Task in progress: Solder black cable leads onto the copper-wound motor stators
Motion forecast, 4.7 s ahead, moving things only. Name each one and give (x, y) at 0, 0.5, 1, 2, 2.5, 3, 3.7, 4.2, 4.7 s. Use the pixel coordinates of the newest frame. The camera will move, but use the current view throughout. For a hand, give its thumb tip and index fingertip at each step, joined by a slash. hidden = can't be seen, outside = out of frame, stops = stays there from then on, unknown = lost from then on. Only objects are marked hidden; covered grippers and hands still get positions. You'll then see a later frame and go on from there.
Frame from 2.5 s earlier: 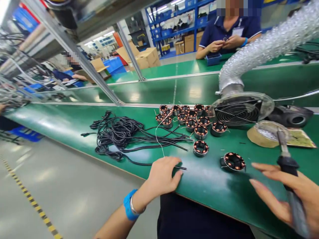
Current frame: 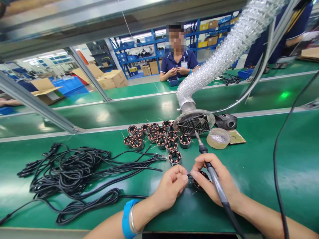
soldering iron: (212, 173) (215, 181) (210, 184) (239, 184) (238, 184) (232, 190) (236, 198) (233, 189) (207, 181)
black power cable: (89, 206) (90, 205) (95, 200) (99, 197) (99, 198) (100, 197) (102, 195) stops
left hand: (190, 175)/(186, 178) (194, 183)/(190, 184) (190, 173)/(182, 178) (185, 173)/(180, 178) (185, 173)/(181, 178) (186, 173)/(182, 179) (186, 174)/(181, 179) (186, 174)/(182, 180) (189, 174)/(186, 183)
right hand: (194, 170)/(197, 161) (197, 176)/(191, 174) (194, 174)/(189, 172) (223, 178)/(213, 173) (218, 176)/(213, 176) (215, 184)/(208, 181) (220, 189)/(212, 183) (219, 183)/(213, 168) (192, 174)/(185, 172)

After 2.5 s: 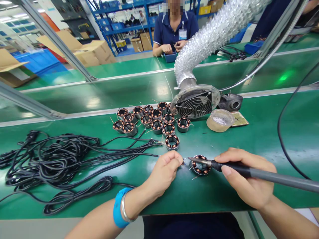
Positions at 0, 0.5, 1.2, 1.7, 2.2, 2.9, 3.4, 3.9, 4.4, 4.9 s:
soldering iron: (249, 173) (242, 180) (249, 189) (247, 180) (210, 168) (212, 169) (215, 175) (214, 170) (208, 172) (259, 174)
black power cable: (78, 195) (80, 194) (82, 192) (82, 192) (82, 193) (83, 193) (85, 192) (86, 193) (89, 192) (87, 194)
thin solder wire: (164, 129) (163, 130) (164, 130) (164, 130) (163, 129) (163, 128) (164, 127) (164, 126) (164, 123) (162, 122)
left hand: (184, 160)/(178, 164) (184, 159)/(180, 165) (184, 160)/(179, 166) (184, 160)/(179, 166) (188, 161)/(184, 169) (190, 163)/(180, 173) (192, 166)/(183, 172) (190, 164)/(180, 169) (193, 159)/(180, 166) (189, 159)/(179, 167)
right hand: (223, 163)/(218, 164) (220, 172)/(212, 169) (226, 178)/(218, 172) (225, 172)/(222, 156) (192, 161)/(184, 159) (195, 159)/(187, 157) (199, 164)/(190, 162) (196, 167)/(189, 156) (198, 161)/(189, 154) (233, 166)/(223, 155)

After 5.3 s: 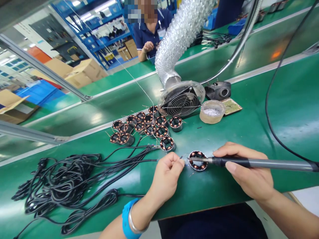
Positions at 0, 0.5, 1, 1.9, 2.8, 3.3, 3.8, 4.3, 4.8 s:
soldering iron: (248, 163) (246, 171) (253, 178) (252, 177) (255, 174) (244, 166) (207, 177) (209, 178) (213, 181)
copper-wound motor stator: (198, 161) (198, 161) (198, 161) (198, 161) (198, 161) (198, 161) (198, 163) (198, 166) (198, 168)
left hand: (184, 159)/(177, 169) (185, 158)/(177, 169) (184, 158)/(177, 168) (185, 159)/(177, 168) (184, 159)/(177, 168) (185, 158)/(178, 168) (183, 165)/(183, 174) (185, 168)/(186, 175) (186, 165)/(180, 175)
right hand: (224, 160)/(215, 156) (223, 169)/(213, 164) (230, 174)/(217, 167) (231, 173)/(217, 167) (231, 169)/(221, 159) (219, 159)/(214, 144) (192, 166)/(180, 164) (193, 166)/(182, 165) (197, 170)/(186, 165)

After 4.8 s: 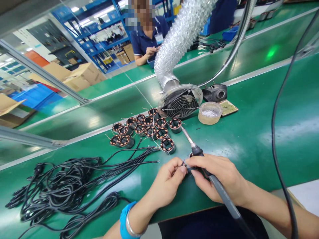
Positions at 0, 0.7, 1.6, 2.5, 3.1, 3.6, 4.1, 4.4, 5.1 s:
soldering iron: (213, 179) (215, 180) (234, 176) (259, 184) (257, 199) (266, 196) (258, 149) (245, 133) (217, 171)
copper-wound motor stator: (198, 167) (196, 160) (199, 160) (200, 161) (200, 161) (200, 161) (200, 161) (200, 161) (197, 158)
black power cable: (93, 214) (91, 215) (100, 211) (101, 211) (101, 211) (102, 210) (100, 211) (100, 211) (102, 206)
left hand: (187, 165)/(181, 175) (189, 162)/(182, 173) (186, 161)/(181, 173) (185, 163)/(180, 174) (185, 163)/(181, 176) (185, 163)/(181, 175) (185, 164)/(181, 176) (186, 164)/(181, 176) (193, 166)/(188, 173)
right hand: (198, 169)/(187, 164) (198, 168)/(192, 166) (214, 166)/(206, 155) (231, 176)/(221, 171) (231, 190)/(219, 181) (237, 186)/(226, 177) (232, 142)/(227, 132) (227, 129)/(223, 118) (201, 162)/(195, 162)

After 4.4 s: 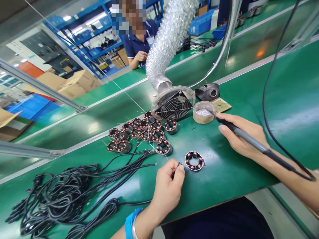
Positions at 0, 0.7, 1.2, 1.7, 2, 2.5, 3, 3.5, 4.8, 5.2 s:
soldering iron: (237, 131) (211, 170) (206, 168) (200, 164) (196, 161) (199, 162) (201, 162) (200, 166) (208, 165) (199, 160)
copper-wound motor stator: (194, 161) (192, 159) (192, 160) (190, 161) (189, 159) (190, 159) (192, 162) (193, 163) (204, 183) (213, 192)
copper-wound motor stator: (164, 147) (164, 147) (164, 147) (164, 147) (164, 147) (164, 147) (164, 147) (164, 147) (165, 149) (181, 156)
black power cable: (96, 220) (96, 218) (95, 218) (91, 221) (93, 218) (94, 218) (92, 219) (90, 221) (88, 226) (88, 226)
thin solder wire: (149, 133) (148, 133) (145, 133) (146, 134) (145, 133) (144, 133) (145, 134) (145, 135) (147, 142) (142, 132)
left hand: (182, 165)/(178, 178) (188, 167)/(185, 174) (180, 162)/(179, 168) (180, 161)/(178, 167) (179, 163)/(176, 167) (181, 162)/(178, 170) (176, 161)/(179, 173) (180, 164)/(184, 176) (166, 158)/(169, 151) (167, 149)/(170, 157)
right hand: (220, 127)/(215, 117) (196, 163)/(190, 163) (192, 162)/(185, 160) (188, 161)/(180, 161) (187, 158)/(177, 159) (188, 160)/(182, 161) (190, 164)/(182, 160) (185, 163)/(179, 160) (197, 171)/(188, 159) (186, 163)/(180, 151)

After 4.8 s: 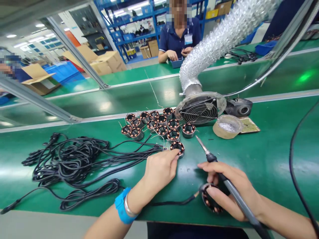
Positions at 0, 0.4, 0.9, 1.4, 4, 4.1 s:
soldering iron: (227, 182) (214, 173) (224, 177) (222, 179) (226, 178) (226, 177)
copper-wound motor stator: (213, 198) (221, 211) stops
copper-wound motor stator: (177, 149) (194, 162) (206, 168) (206, 167) (209, 169) (209, 168)
thin solder wire: (162, 136) (162, 126) (161, 124) (166, 125) outside (105, 157)
left hand: (177, 158)/(180, 152) (183, 151)/(182, 159) (193, 159)/(190, 163) (194, 165)/(188, 171) (9, 135)/(33, 147) (97, 158)/(100, 163)
right hand: (210, 183)/(205, 168) (198, 170)/(196, 157) (206, 175)/(205, 161) stops

